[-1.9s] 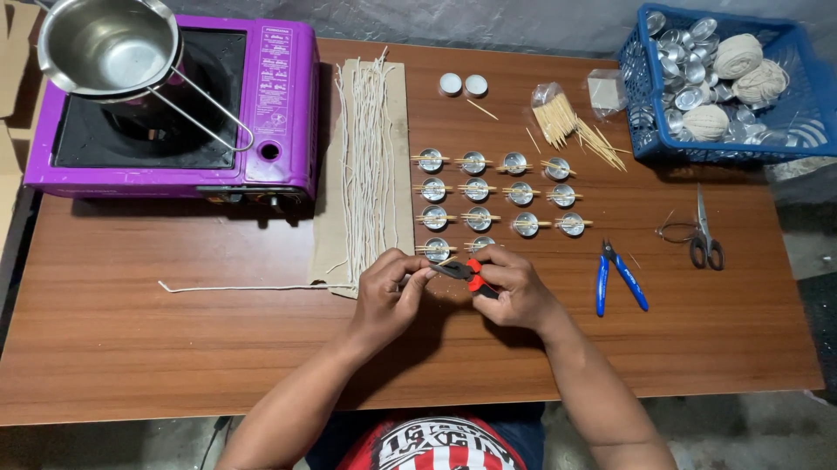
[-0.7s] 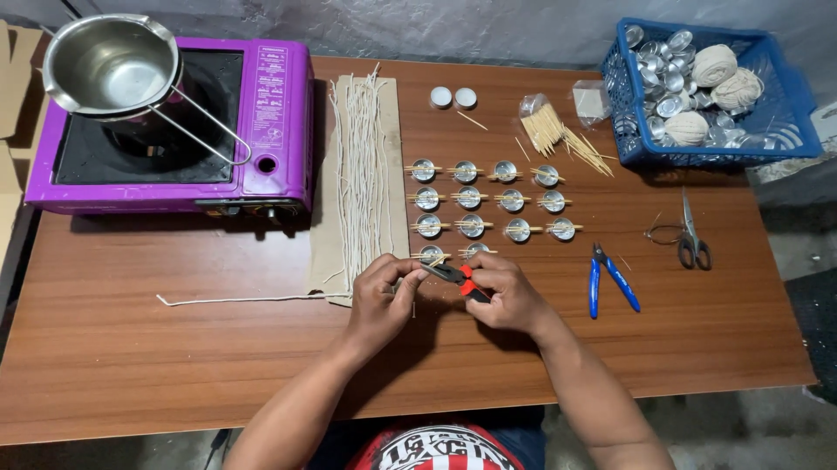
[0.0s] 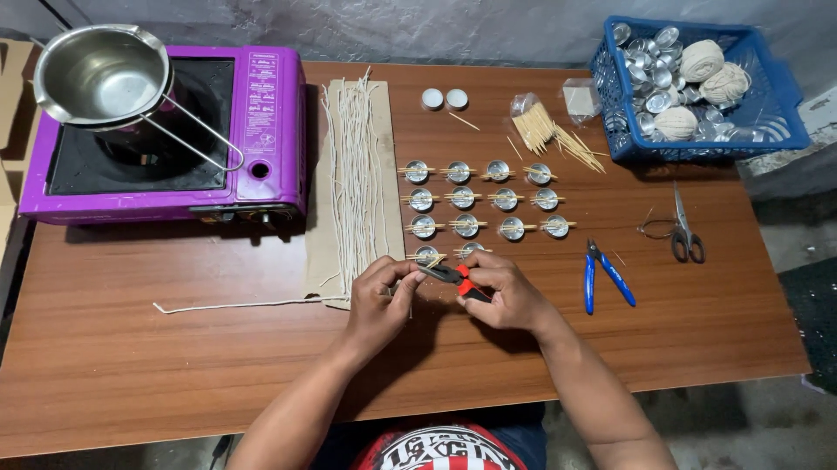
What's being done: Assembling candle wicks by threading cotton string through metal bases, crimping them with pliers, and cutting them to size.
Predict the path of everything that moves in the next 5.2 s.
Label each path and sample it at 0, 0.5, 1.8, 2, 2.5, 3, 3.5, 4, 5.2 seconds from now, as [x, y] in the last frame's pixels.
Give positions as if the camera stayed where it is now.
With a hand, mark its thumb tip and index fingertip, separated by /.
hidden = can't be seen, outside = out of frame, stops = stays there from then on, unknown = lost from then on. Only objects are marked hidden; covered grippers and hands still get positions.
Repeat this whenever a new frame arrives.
red and black needle-nose pliers: [462, 279] [464, 281] [465, 282] [466, 282] [463, 280] [465, 283] [467, 282] [478, 308] [490, 326]
toothpick wick holder: [430, 264] [433, 265] [433, 266] [433, 267] [431, 264] [433, 266] [433, 267] [440, 311] [450, 324]
left hand: [421, 272]/[421, 271] [422, 273]/[423, 269] [423, 274]/[424, 271] [425, 275]/[426, 274] [421, 273]/[423, 270] [425, 275]/[425, 272] [426, 275]/[427, 273] [438, 315]/[436, 318] [449, 330]/[449, 329]
right hand: [462, 299]/[480, 300] [464, 301]/[485, 301] [463, 304]/[478, 302] [465, 304]/[482, 303] [459, 304]/[474, 301] [461, 306]/[481, 302] [463, 305]/[478, 302] [479, 322]/[493, 317] [492, 344]/[510, 340]

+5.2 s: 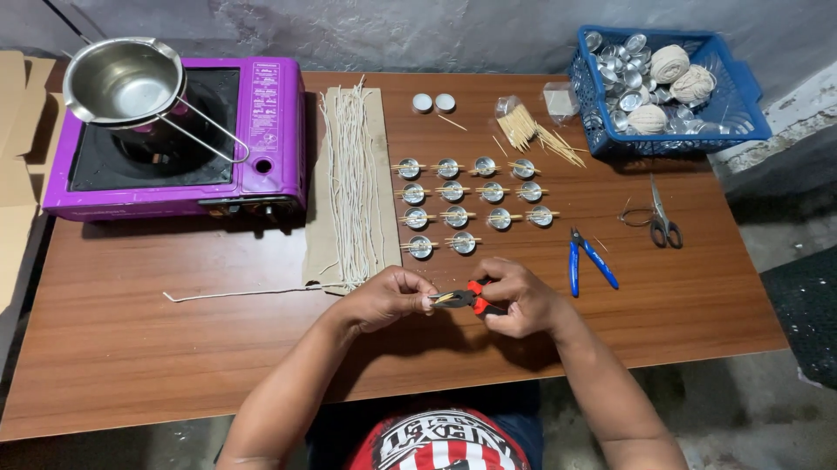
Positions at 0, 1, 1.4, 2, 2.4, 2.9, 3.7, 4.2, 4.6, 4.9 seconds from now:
red and black needle-nose pliers: [476, 298] [479, 300] [479, 301] [613, 208] [630, 214] [624, 220] [628, 228] stops
toothpick wick holder: [439, 299] [441, 301] [442, 301] [429, 271] [425, 271] [421, 268] [434, 285] [440, 287] [439, 293] [440, 294]
left hand: [438, 304]/[438, 304] [436, 307]/[436, 307] [437, 307]/[436, 307] [423, 280]/[423, 273] [417, 278]/[421, 270] [414, 279]/[415, 269] [418, 294]/[427, 282] [423, 296]/[430, 287] [434, 301]/[431, 296] [434, 299]/[436, 297]
right hand: [478, 314]/[495, 310] [477, 323]/[492, 313] [478, 323]/[493, 316] [601, 228]/[615, 229] [620, 223]/[635, 241] [613, 231]/[624, 238] [602, 220]/[608, 212] [450, 292]/[445, 286] [449, 295]/[446, 291] [448, 298]/[446, 295]

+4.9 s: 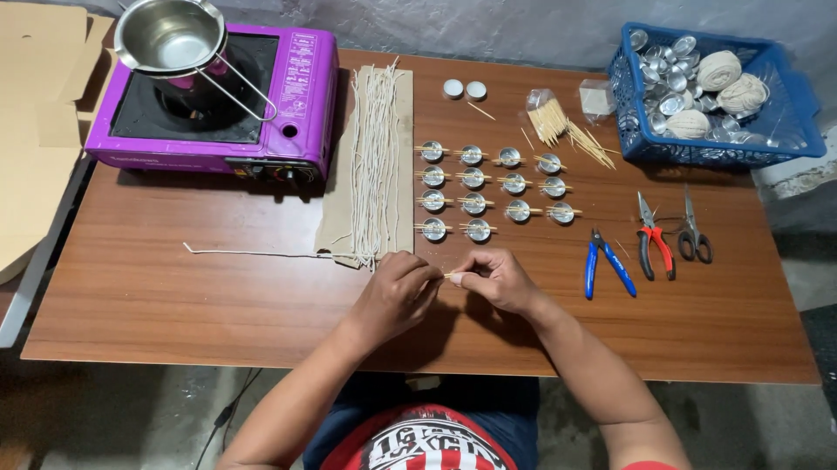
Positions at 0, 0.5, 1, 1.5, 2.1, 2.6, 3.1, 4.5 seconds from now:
toothpick wick holder: [446, 275] [441, 267] [439, 266] [460, 251] [459, 252] [461, 249] [452, 252] [450, 271]
short cotton wick piece: hidden hidden hidden hidden [419, 274] [423, 247] [436, 243] [436, 266]
left hand: [439, 279]/[441, 277] [429, 273]/[433, 266] [427, 266]/[434, 254] [415, 280]/[409, 274] [411, 276]/[405, 279] [419, 252]/[414, 245] [430, 245]/[423, 231] [438, 267]/[431, 250]
right hand: [455, 282]/[453, 278] [455, 266]/[454, 267] [450, 267]/[444, 257] [470, 254]/[465, 250] [469, 255]/[465, 251] [470, 254]/[464, 250] [465, 261]/[461, 260] [461, 276]/[457, 274]

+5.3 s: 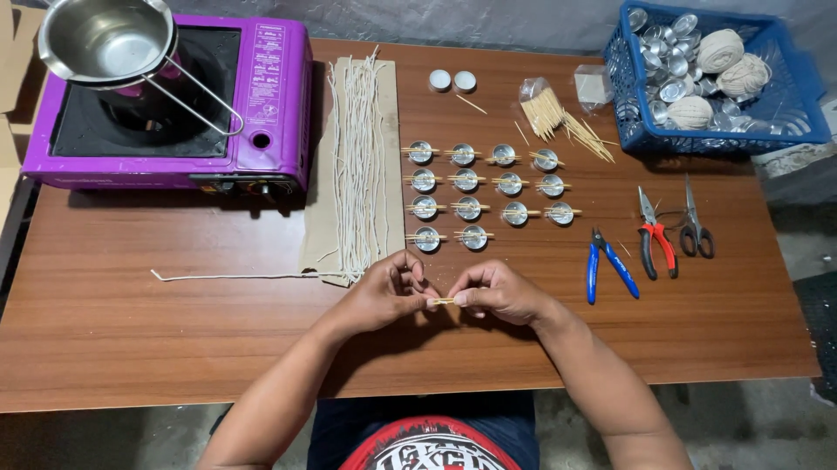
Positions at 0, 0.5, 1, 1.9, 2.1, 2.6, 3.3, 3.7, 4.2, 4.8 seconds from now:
toothpick wick holder: [443, 300] [444, 283] [441, 279] [440, 270] [440, 273] [440, 277] [444, 281] [444, 281] [444, 280] [436, 276]
short cotton wick piece: [435, 294] [441, 284] [435, 280] [431, 273] [431, 275] [432, 279] [437, 282] [440, 283] [440, 281] [435, 277]
left hand: [436, 310]/[423, 284] [429, 285]/[429, 270] [429, 284]/[430, 279] [425, 277]/[425, 273] [425, 282]/[424, 275] [429, 285]/[426, 279] [436, 289]/[430, 283] [437, 289]/[432, 282] [437, 288]/[433, 282] [431, 282]/[426, 280]
right hand: [455, 303]/[450, 298] [453, 287]/[447, 281] [453, 281]/[449, 278] [456, 272]/[454, 271] [454, 274]/[453, 273] [454, 278]/[454, 275] stops

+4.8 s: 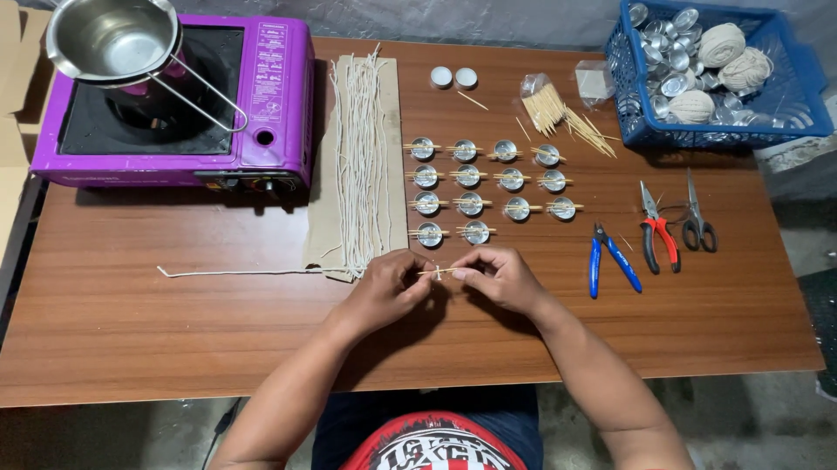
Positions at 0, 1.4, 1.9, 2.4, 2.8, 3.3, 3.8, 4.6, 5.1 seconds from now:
toothpick wick holder: [439, 272] [439, 270] [441, 269] [442, 272] [446, 264] [449, 265] [431, 248] [423, 243] [419, 241]
short cotton wick piece: [438, 273] [438, 273] [440, 272] [441, 274] [445, 266] [445, 264] [427, 249] [420, 244] [416, 242]
left hand: [434, 278]/[429, 275] [433, 276]/[430, 272] [428, 275]/[428, 272] [431, 278]/[433, 274] [432, 279]/[435, 259] [432, 275]/[438, 255] [411, 259]/[416, 239] [407, 252]/[410, 238] [405, 245]/[406, 241]
right hand: [457, 278]/[453, 270] [456, 270]/[454, 264] [457, 274]/[456, 270] [457, 272]/[457, 273] [463, 265]/[462, 263] [464, 267]/[464, 267] [626, 158]/[625, 150] [661, 111]/[648, 93] [665, 81]/[692, 54]

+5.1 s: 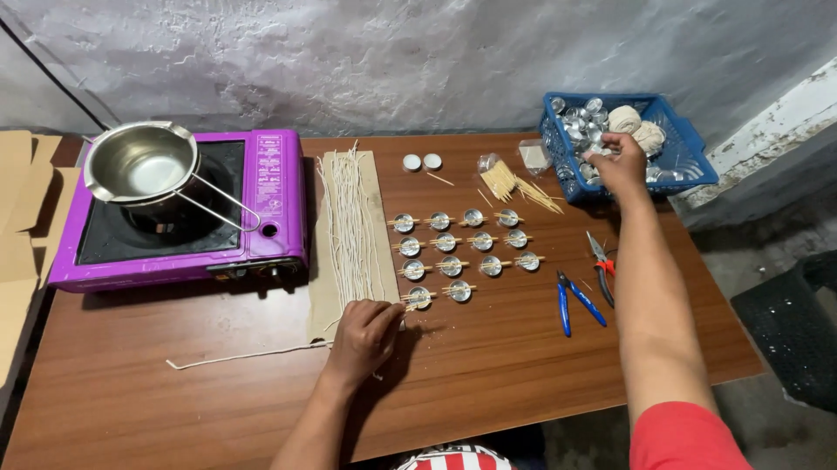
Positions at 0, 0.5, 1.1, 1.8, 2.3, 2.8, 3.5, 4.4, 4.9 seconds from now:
toothpick wick holder: [412, 308] [410, 308] [414, 309] [417, 312] [435, 322] [438, 329] [439, 330] [444, 336] [450, 337]
short cotton wick piece: [409, 309] [408, 310] [410, 312] [412, 313] [429, 322] [436, 328] [435, 329] [444, 336] [449, 337]
aluminium tealight cup: [608, 148] [602, 162] [506, 293] [495, 291] stops
left hand: [401, 313]/[401, 309] [400, 315]/[402, 309] [400, 319]/[402, 314] [405, 321]/[405, 315] [419, 329]/[422, 325] [425, 332]/[426, 331] [428, 332]/[428, 331] [434, 338]/[435, 341] [439, 342]/[437, 347]
right hand: [587, 158]/[602, 137] [593, 169]/[607, 153] [502, 312]/[506, 281] [489, 306]/[502, 278] [448, 325]/[444, 314] [444, 328]/[442, 324] [449, 329]/[445, 325] [453, 339]/[450, 334] [460, 341]/[456, 334]

